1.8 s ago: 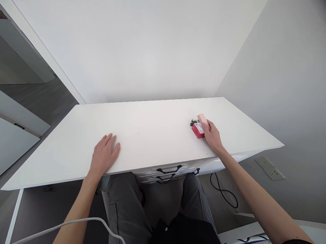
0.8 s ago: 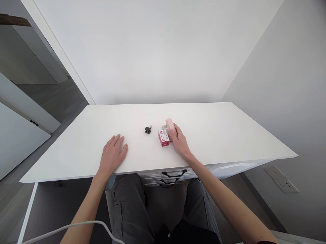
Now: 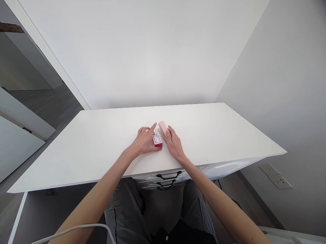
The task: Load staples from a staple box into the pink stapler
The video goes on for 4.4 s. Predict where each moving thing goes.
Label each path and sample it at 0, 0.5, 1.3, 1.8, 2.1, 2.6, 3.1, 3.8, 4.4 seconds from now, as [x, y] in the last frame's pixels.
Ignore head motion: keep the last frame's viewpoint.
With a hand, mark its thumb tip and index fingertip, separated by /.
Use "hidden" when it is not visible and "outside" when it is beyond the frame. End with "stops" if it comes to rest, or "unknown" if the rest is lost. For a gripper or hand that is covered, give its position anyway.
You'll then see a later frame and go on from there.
red and white staple box: [157, 138] [117, 133] [102, 143] [97, 149] [96, 149] [95, 150] [94, 151] [86, 152] [83, 153]
red and white staple box: [158, 144] [122, 136] [110, 142] [108, 145] [108, 145] [108, 145] [108, 145] [97, 147] [93, 148]
red and white staple box: [158, 146] [124, 137] [111, 141] stops
small black binder clips: [141, 135] [141, 135] [141, 135] [141, 135] [141, 135] [139, 136] [125, 136] [115, 140] [116, 139]
left hand: [162, 149]/[156, 124] [127, 138]/[111, 123] [112, 148]/[100, 134] [106, 152]/[97, 142] stops

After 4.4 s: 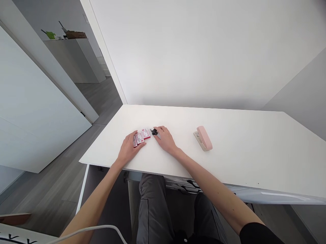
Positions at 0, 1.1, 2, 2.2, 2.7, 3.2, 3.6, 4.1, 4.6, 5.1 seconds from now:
pink stapler: [204, 138] [204, 138] [182, 145] [181, 145] [183, 146] [188, 144] [192, 147] [200, 149] stops
left hand: [145, 142]/[138, 131] [149, 145]/[144, 130] [181, 149]/[180, 144] [180, 147]/[179, 147] [182, 150]/[180, 149] [188, 150]/[186, 148] [187, 152]/[186, 150] [188, 154]/[187, 150] [170, 148]/[170, 140] [138, 147]/[130, 133]
right hand: [156, 135]/[152, 129] [209, 141]/[215, 131] [184, 149]/[182, 143] [181, 149]/[181, 145] [183, 149]/[183, 146] [190, 144]/[188, 143] [197, 146]/[194, 140] [212, 151]/[213, 141] [214, 154]/[213, 146] [213, 154]/[212, 147]

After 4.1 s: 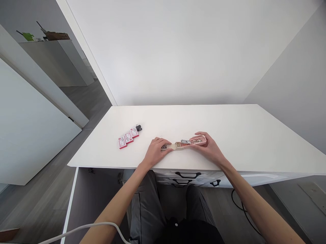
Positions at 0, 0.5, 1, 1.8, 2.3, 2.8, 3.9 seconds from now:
red and white staple box: [122, 142] [122, 142] [123, 144] [177, 154] [175, 161] [171, 157] [161, 148]
left hand: [173, 149]/[172, 145] [156, 145]/[155, 138] [125, 147]/[118, 135] [175, 161]/[167, 140] [169, 150]/[165, 147] [162, 145]/[161, 147] [155, 141]/[151, 138]
right hand: [192, 144]/[194, 135] [194, 146]/[195, 139] [193, 147]/[194, 141] [176, 157]/[171, 154] [175, 158]/[169, 160] [174, 154]/[169, 154] [194, 142]/[188, 143]

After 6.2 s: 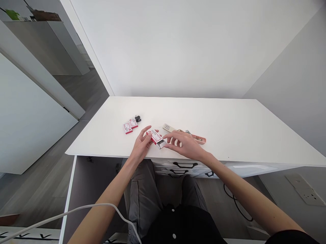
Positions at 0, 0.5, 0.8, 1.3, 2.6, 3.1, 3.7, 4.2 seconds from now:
pink stapler: [185, 134] [185, 134] [185, 134] [185, 134] [185, 135] [184, 134] [180, 131] [169, 128]
red and white staple box: [156, 138] [156, 136] [157, 137] [154, 137] [120, 132] stops
left hand: [151, 133]/[151, 127] [151, 133]/[152, 126] [154, 135]/[156, 129] [152, 136]/[151, 130] [126, 138]/[115, 132] [155, 138]/[152, 132] [167, 143]/[166, 132] [163, 143]/[162, 130]
right hand: [164, 146]/[163, 141] [162, 138]/[165, 141] [162, 137]/[165, 140] [168, 139]/[171, 140] [202, 144]/[203, 135] [199, 138]/[199, 135] [187, 127]/[187, 127] [166, 126]/[171, 128]

